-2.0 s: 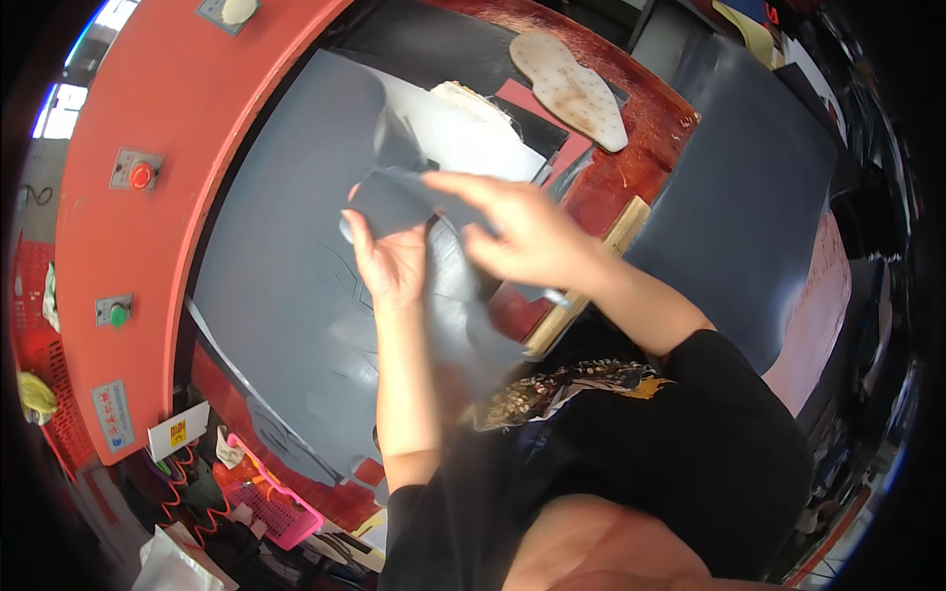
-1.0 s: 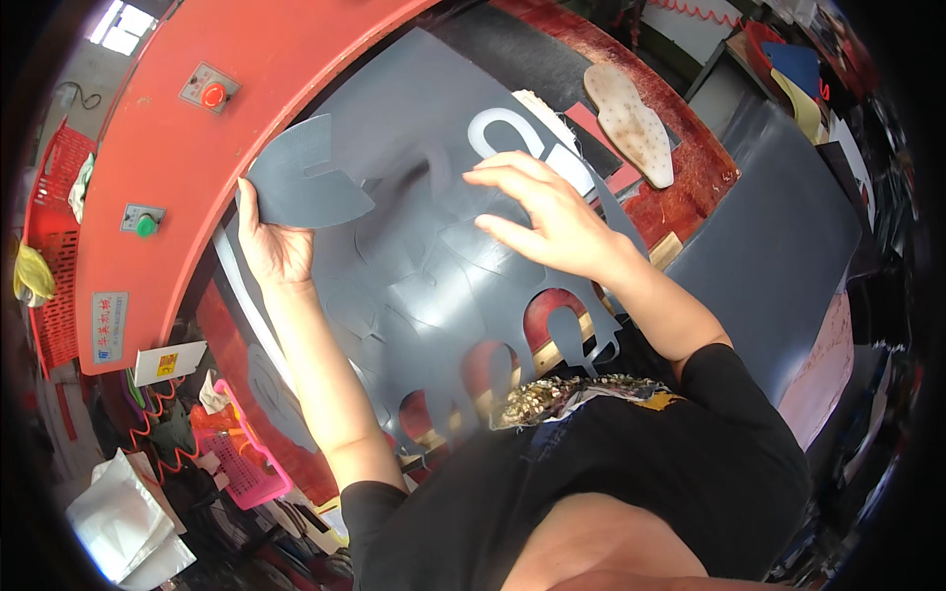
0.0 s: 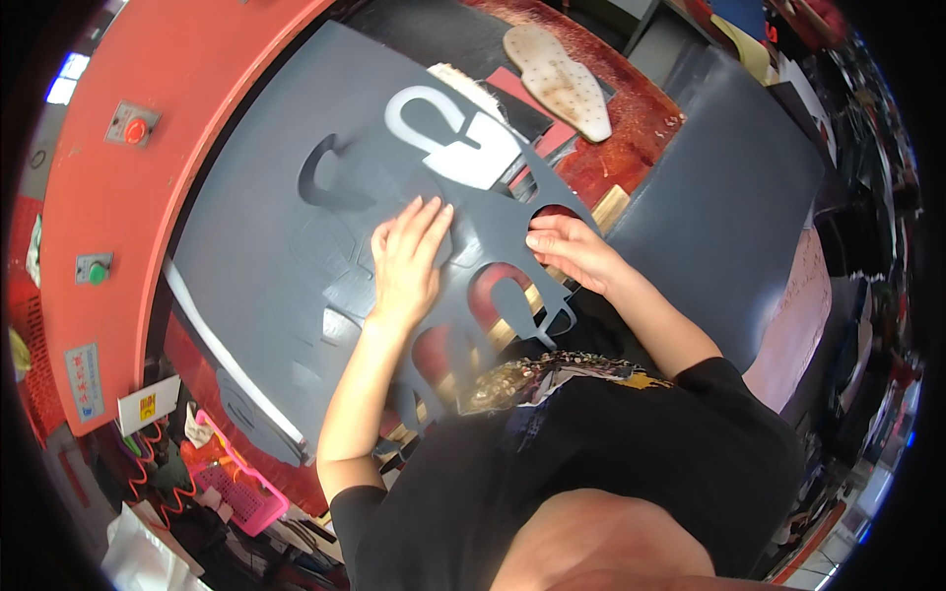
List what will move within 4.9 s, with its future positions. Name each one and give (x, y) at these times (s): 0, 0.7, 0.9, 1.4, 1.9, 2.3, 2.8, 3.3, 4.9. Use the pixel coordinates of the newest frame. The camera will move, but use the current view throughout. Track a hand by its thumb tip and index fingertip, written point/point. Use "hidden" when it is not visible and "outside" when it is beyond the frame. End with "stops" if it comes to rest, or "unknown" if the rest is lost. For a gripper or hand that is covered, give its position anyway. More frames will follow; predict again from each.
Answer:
gray leather sheet with cutouts: (362, 236) (366, 128) (366, 120) (343, 226) (326, 266) (324, 265) (324, 272) (335, 266) (324, 287)
bunch of gray looped leather cutouts: (387, 229) (441, 221) (458, 204) (94, 166) (382, 284) (376, 294) (142, 319) hidden hidden
left hand: (422, 256)/(450, 209) (472, 286)/(485, 248) (452, 253)/(459, 232) (56, 195)/(48, 187) (429, 342)/(446, 320) (400, 325)/(403, 292) (104, 348)/(96, 318) unknown
right hand: (528, 238)/(527, 232) (481, 277)/(467, 274) (482, 270)/(475, 262) (521, 293)/(542, 291) (455, 323)/(453, 322) (458, 324)/(453, 318) (429, 347)/(409, 335) (413, 355)/(417, 320) (379, 405)/(370, 366)

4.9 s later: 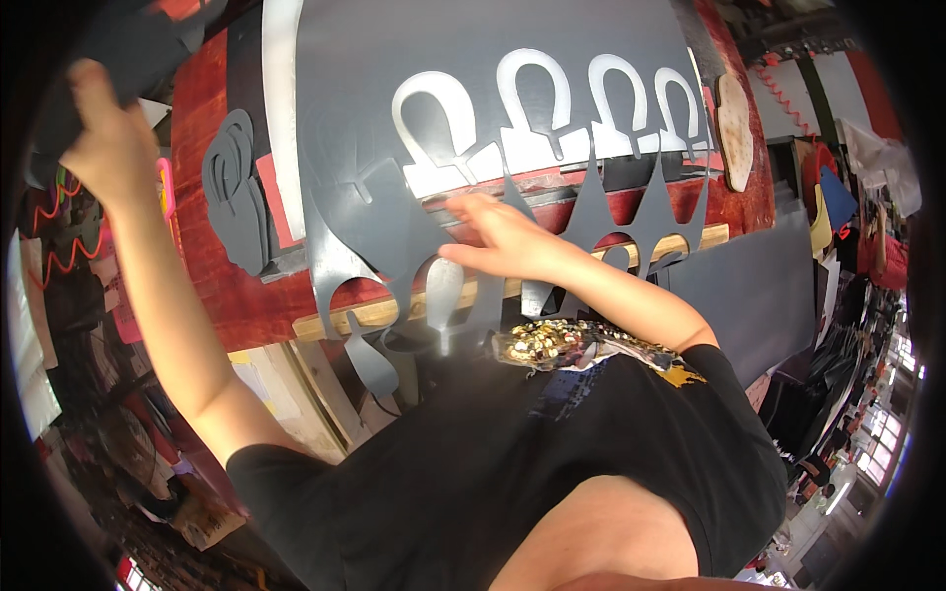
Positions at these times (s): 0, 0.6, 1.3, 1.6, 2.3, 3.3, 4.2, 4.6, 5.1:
gray leather sheet with cutouts: (495, 96) (491, 73) (467, 51) (479, 58) (476, 64) (473, 65) (502, 40) (500, 51) (494, 59)
bunch of gray looped leather cutouts: hidden (346, 183) (159, 31) (98, 53) (246, 197) (248, 201) (234, 193) stops
right hand: (443, 254)/(448, 208) (424, 254)/(378, 230) (471, 258)/(453, 255) (512, 283)/(494, 278) (498, 281)/(479, 271) (476, 300)/(465, 284) (666, 153)/(700, 133) (672, 184)/(691, 152) (708, 152)/(733, 119)

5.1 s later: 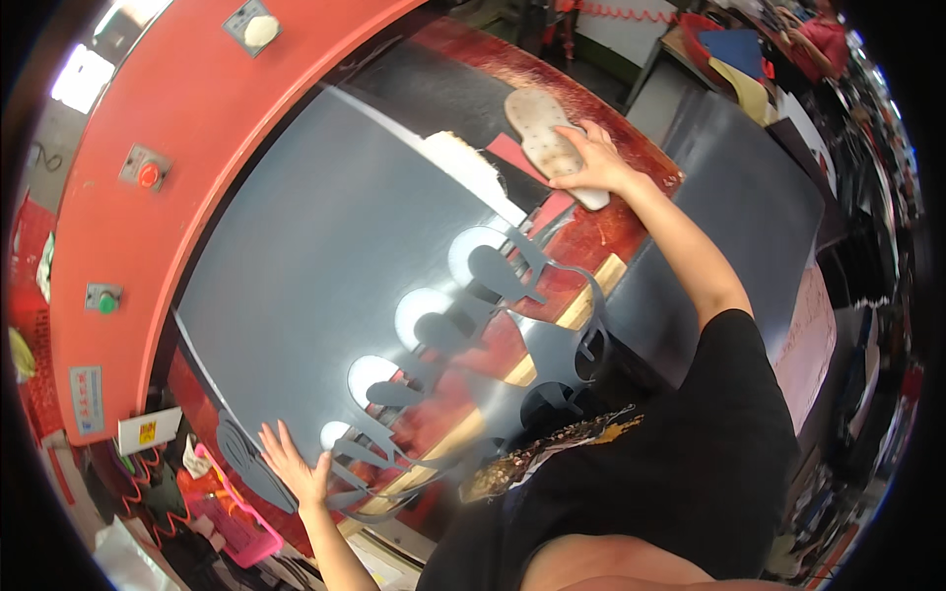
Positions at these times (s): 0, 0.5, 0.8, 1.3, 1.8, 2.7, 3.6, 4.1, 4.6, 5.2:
sole-shaped wooden cutting die: (556, 146) (556, 132) (361, 251) (258, 389) (265, 388) (268, 389) (262, 385) (237, 351) (189, 306) (189, 306)
red sliding press table: (414, 303) (414, 303) (414, 303) (414, 303) (414, 303) (414, 303) (414, 303) (414, 303) (348, 270) (302, 249)
left hand: (332, 451)/(278, 423) (332, 436)/(284, 415) (329, 430)/(274, 414) (312, 442)/(293, 437) (322, 461)/(292, 457) (304, 458)/(288, 465) (326, 433)/(288, 431) (291, 399)/(256, 399) (135, 313)/(103, 329) (268, 323)/(239, 316)
right hand: (556, 186)/(557, 125) (559, 150)/(544, 110) (370, 274)/(351, 205) (272, 420)/(247, 370) (288, 417)/(256, 378) (286, 423)/(255, 378) (289, 420)/(253, 383) (260, 386)/(224, 352) (322, 317)/(298, 284) (295, 279)/(283, 231)

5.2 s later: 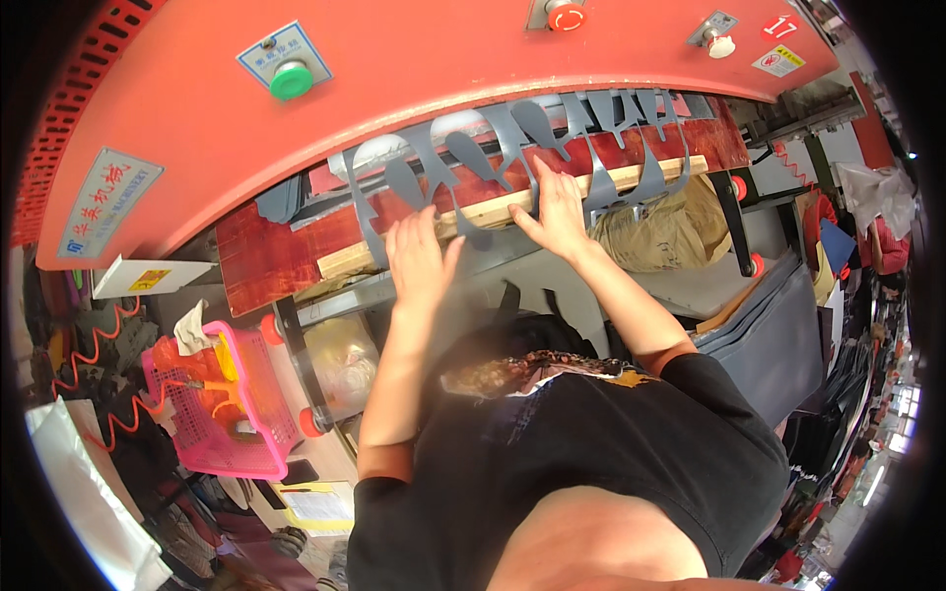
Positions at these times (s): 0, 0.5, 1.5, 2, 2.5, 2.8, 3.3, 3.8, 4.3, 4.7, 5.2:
sole-shaped wooden cutting die: (385, 156) (385, 156) (514, 248) (497, 228) (467, 147) (467, 147) (467, 147) (467, 147) (520, 267) (593, 243) (581, 242)
red sliding press table: (495, 170) (512, 222) (544, 329) (544, 329) (544, 329) (524, 174) (516, 177) (562, 357) stops
left hand: (460, 235)/(429, 207) (462, 286)/(431, 258) (481, 345)/(456, 314) (468, 319)/(461, 289) (372, 135)/(299, 98) (390, 109)/(336, 80) (494, 208)/(479, 205) (521, 273)/(504, 260) (546, 343)/(493, 303) (545, 349)/(510, 314) (549, 354)/(509, 317)
right hand: (515, 209)/(542, 157) (512, 237)/(531, 182) (506, 288)/(508, 223) (499, 283)/(491, 226) (489, 189)/(497, 144) (533, 214)/(540, 196) (516, 207)/(533, 190) (512, 235)/(531, 183) (518, 322)/(524, 243) (589, 290)/(592, 219) (575, 293)/(575, 235)

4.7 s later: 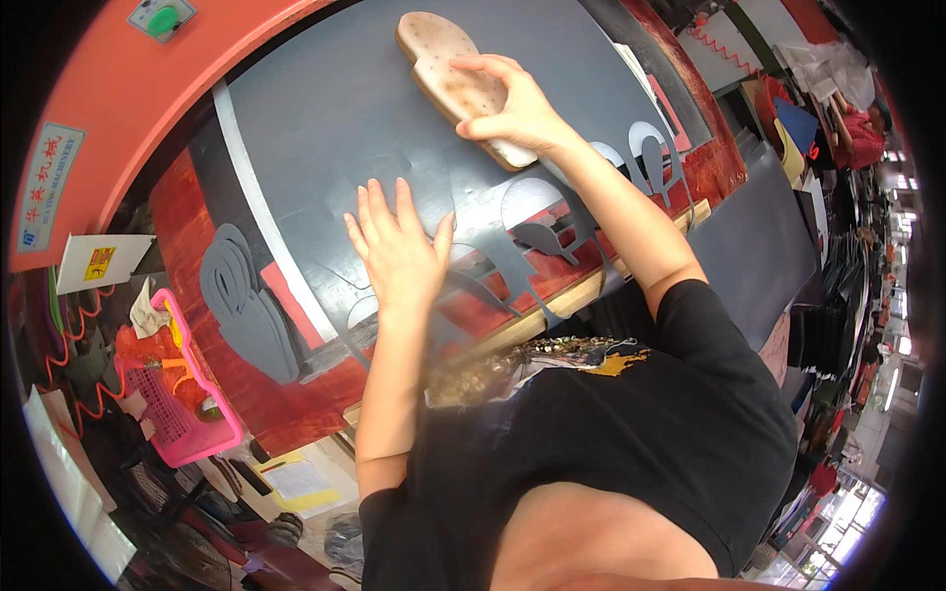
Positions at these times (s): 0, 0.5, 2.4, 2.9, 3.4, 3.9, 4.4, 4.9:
sole-shaped wooden cutting die: (463, 87) (456, 97) hidden (403, 21) (462, 96) (509, 67) (539, 53) (526, 70)
red sliding press table: (466, 222) (466, 222) (413, 68) (496, 193) stops
small teardrop leather scrap: hidden hidden hidden hidden hidden hidden (485, 86) (442, 65)
left hand: (449, 218)/(396, 183) (454, 222)/(394, 185) (388, 107)/(381, 110) (426, 133)/(417, 124) (497, 187)/(457, 143) (500, 191)/(478, 149) (509, 192)/(479, 151) (454, 77)/(432, 63)
right hand: (465, 127)/(453, 65) (469, 152)/(447, 90) (476, 63)/(483, 67) (456, 81)/(464, 58) (464, 144)/(451, 80) (509, 92)/(509, 44) (537, 83)/(536, 34) (524, 116)/(515, 64)

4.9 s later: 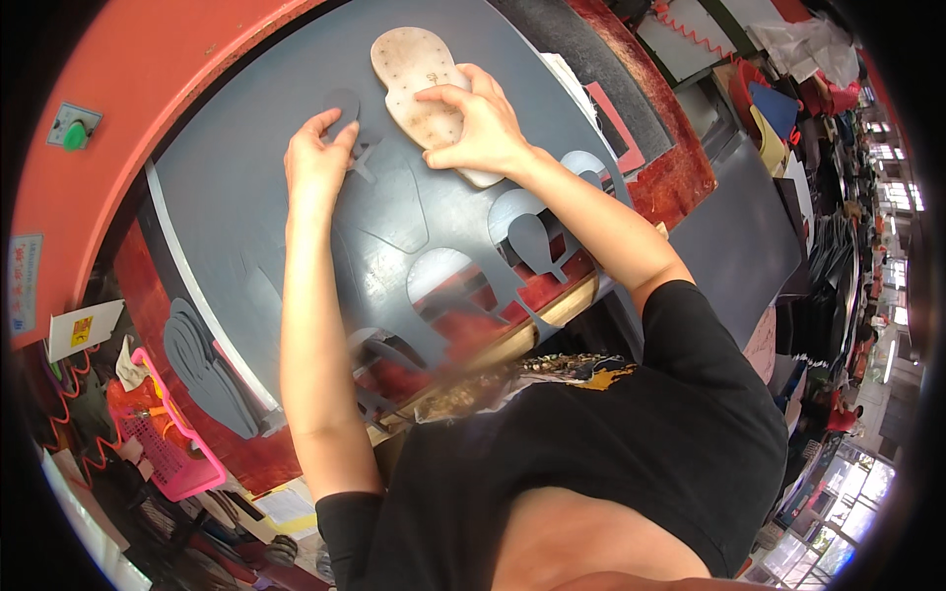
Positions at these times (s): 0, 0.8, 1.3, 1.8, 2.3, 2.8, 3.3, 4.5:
sole-shaped wooden cutting die: (432, 105) (423, 104) (365, 37) (367, 36) (368, 35) (370, 34) (444, 91) (459, 18)
red sliding press table: (414, 244) (414, 244) (414, 244) (340, 110) (339, 90) (436, 189) stops
small teardrop leather scrap: (343, 114) (285, 57) stops
left hand: (354, 128)/(335, 112) (390, 162)/(359, 131) (354, 121)/(336, 88) (355, 136)/(344, 142) (348, 125)/(339, 133) (384, 114)/(364, 94) (459, 187)/(436, 142) (421, 163)/(413, 142)
right hand: (434, 157)/(419, 99) (436, 156)/(416, 103) (371, 82)/(361, 33) outside (437, 64)/(448, 67) (383, 86)/(392, 29) (448, 129)/(425, 73) outside

